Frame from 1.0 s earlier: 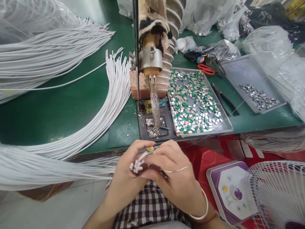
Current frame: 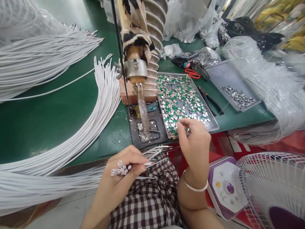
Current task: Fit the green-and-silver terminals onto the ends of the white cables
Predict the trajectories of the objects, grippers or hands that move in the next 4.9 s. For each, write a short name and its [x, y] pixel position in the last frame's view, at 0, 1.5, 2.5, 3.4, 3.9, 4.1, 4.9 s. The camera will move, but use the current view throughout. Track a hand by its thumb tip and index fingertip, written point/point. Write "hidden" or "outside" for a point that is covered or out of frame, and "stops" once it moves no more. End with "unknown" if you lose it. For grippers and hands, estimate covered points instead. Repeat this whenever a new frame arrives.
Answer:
bundle of white cables: [57, 184] [42, 191] [38, 188] [42, 186] [40, 186] [42, 185] [48, 182]
thin solder wire: hidden [182, 152] [179, 153] [181, 136] [182, 156] [182, 157] [183, 160]
green-and-silver terminal: hidden [151, 142] [149, 136] [149, 139] [147, 134] [147, 137] [148, 138]
left hand: [144, 162]/[151, 164] [144, 144]/[148, 153] [141, 140]/[146, 150] [144, 141]/[143, 151] [143, 139]/[142, 147] [144, 142]/[142, 150] [144, 144]/[143, 152]
right hand: [179, 124]/[175, 125] [157, 146]/[154, 139] [154, 142]/[150, 140] [173, 135]/[168, 131] [157, 142]/[153, 138] [158, 144]/[153, 140] [158, 149]/[155, 143]

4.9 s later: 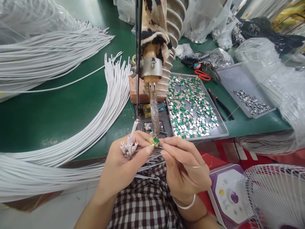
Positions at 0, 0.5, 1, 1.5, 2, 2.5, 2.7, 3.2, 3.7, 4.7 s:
bundle of white cables: [60, 176] [64, 180] [17, 186] [23, 187] [48, 184] [53, 179] [55, 178] [58, 179] [53, 181] [52, 179]
thin solder wire: [194, 167] [200, 165] [155, 190] [184, 202] [195, 168] [189, 159] [190, 157] [200, 126] [196, 131] [186, 146]
green-and-silver terminal: [156, 139] [166, 154] hidden hidden hidden hidden hidden hidden hidden hidden
left hand: [152, 145]/[151, 153] [147, 149]/[155, 157] [84, 154]/[106, 184] [137, 166]/[156, 160] [160, 163]/[159, 174] [154, 156]/[152, 169] [155, 156]/[154, 168] [149, 157]/[155, 164] [150, 155]/[155, 156] [151, 146]/[155, 157]
right hand: [166, 152]/[164, 146] [172, 153]/[173, 156] [124, 185]/[123, 171] [138, 186]/[133, 184] [159, 164]/[161, 165] [163, 157]/[157, 160] [163, 157]/[159, 162] [185, 124]/[181, 128] [182, 124]/[178, 128] [163, 143]/[159, 143]

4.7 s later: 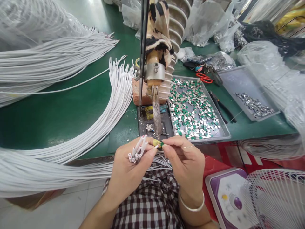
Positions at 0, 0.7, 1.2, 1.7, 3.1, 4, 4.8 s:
thin solder wire: [187, 147] hidden hidden [215, 154] [180, 153] [169, 146] [189, 143]
green-and-silver terminal: [162, 145] [162, 147] [160, 146] [157, 150] [160, 145] [157, 139] [157, 139]
left hand: [153, 147]/[157, 157] [150, 146]/[154, 157] [148, 143]/[152, 155] [146, 149]/[151, 159] [149, 144]/[153, 153] [152, 143]/[151, 154] [153, 141]/[155, 150]
right hand: [164, 144]/[160, 144] [186, 138]/[174, 131] [197, 126]/[187, 134] outside/[273, 146] [199, 148]/[182, 149] [173, 149]/[170, 145] [169, 147]/[167, 143]

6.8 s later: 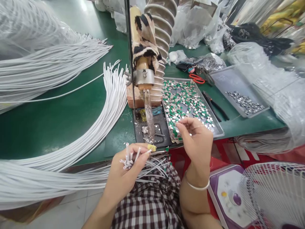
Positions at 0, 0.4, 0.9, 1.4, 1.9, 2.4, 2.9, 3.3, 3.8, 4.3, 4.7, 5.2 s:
bundle of white cables: [57, 181] [54, 183] [52, 184] [52, 183] [52, 183] [51, 184] [54, 182] [56, 183] stops
thin solder wire: [195, 128] [189, 155] [196, 159] [183, 153] [196, 163] [192, 159] [184, 153] [182, 154] [180, 147] [185, 146] [195, 154] [184, 167]
green-and-silver terminal: [177, 128] [157, 143] [158, 145] [155, 141] [156, 146] [156, 145] [159, 145] [156, 147] [153, 139] [152, 141] [159, 151] hidden
left hand: [145, 151]/[148, 156] [149, 147]/[150, 155] [146, 147]/[147, 155] [145, 144]/[147, 154] [144, 146]/[145, 154] [144, 146]/[145, 154] [151, 151]/[153, 156] [151, 150]/[148, 157] [147, 143]/[145, 152] [147, 147]/[144, 154] [148, 152]/[152, 162] [154, 162]/[151, 171]
right hand: [177, 123]/[177, 126] [158, 146]/[158, 145] [170, 148]/[170, 140] [157, 149]/[155, 143] [173, 150]/[164, 153] [169, 151]/[161, 145] [163, 145]/[159, 154] [161, 147]/[154, 149] [160, 145]/[157, 141] [162, 150]/[158, 148] [165, 149]/[163, 150] [152, 160]/[152, 164]

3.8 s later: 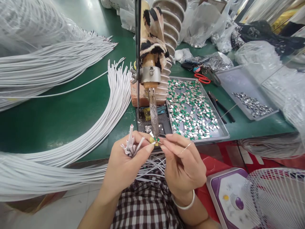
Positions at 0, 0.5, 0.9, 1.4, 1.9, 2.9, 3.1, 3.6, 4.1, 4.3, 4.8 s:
bundle of white cables: [60, 179] [60, 179] [61, 179] [61, 178] [62, 179] [58, 179] [56, 183] [55, 182] [53, 182] [48, 181] [50, 180]
thin solder wire: [185, 149] [190, 148] [200, 157] [188, 169] [184, 154] [192, 156] [194, 156] [189, 165] [179, 133] [189, 146] [196, 161]
green-and-silver terminal: [156, 139] [155, 141] [163, 152] hidden hidden hidden hidden hidden hidden hidden hidden
green-and-silver terminal: hidden hidden hidden hidden hidden [180, 141] [163, 145] [159, 145] [154, 154] [152, 161] [153, 163]
small dark metal rod: [163, 135] [163, 135] [163, 135] [163, 135] [163, 135] [163, 135] [163, 135] [163, 135] [159, 134] [161, 138] [162, 142]
left hand: [150, 143]/[148, 151] [150, 147]/[147, 154] [151, 152]/[155, 162] [157, 163]/[154, 171] [156, 161]/[156, 167] [149, 151]/[152, 158] [149, 148]/[155, 157] [149, 148]/[153, 160] [142, 155]/[147, 166] [140, 161]/[144, 176] [142, 160]/[145, 173]
right hand: [164, 146]/[161, 142] [165, 150]/[162, 148] [168, 149]/[167, 151] [156, 161]/[155, 165] [162, 156]/[162, 171] [181, 128]/[178, 131] [163, 148]/[163, 148] [159, 149]/[160, 149] [159, 131]/[158, 133] [163, 134]/[158, 138] [167, 138]/[163, 141]

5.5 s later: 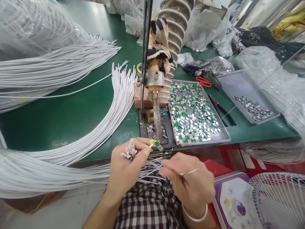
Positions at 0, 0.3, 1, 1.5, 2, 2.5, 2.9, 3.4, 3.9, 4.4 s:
bundle of white cables: [60, 177] [59, 177] [61, 176] [63, 175] [62, 175] [64, 175] [65, 175] [56, 177] [49, 181] [51, 179]
thin solder wire: [189, 172] [202, 180] [190, 158] [191, 152] [198, 160] [191, 164] [193, 160] [201, 185] [186, 185] [189, 171]
left hand: [146, 147]/[151, 156] [149, 149]/[153, 159] [149, 145]/[153, 156] [153, 149]/[157, 155] [153, 147]/[152, 158] [153, 145]/[152, 153] [153, 148]/[152, 156] [121, 148]/[133, 166] [163, 189]/[162, 161] [154, 164]/[152, 174]
right hand: [159, 165]/[159, 166] [175, 166]/[170, 161] [170, 150]/[166, 144] [174, 147]/[165, 154] [177, 149]/[171, 144] [168, 149]/[164, 144] [173, 151]/[165, 142] [166, 180]/[164, 173] [152, 174]/[150, 178] [160, 166]/[153, 172]

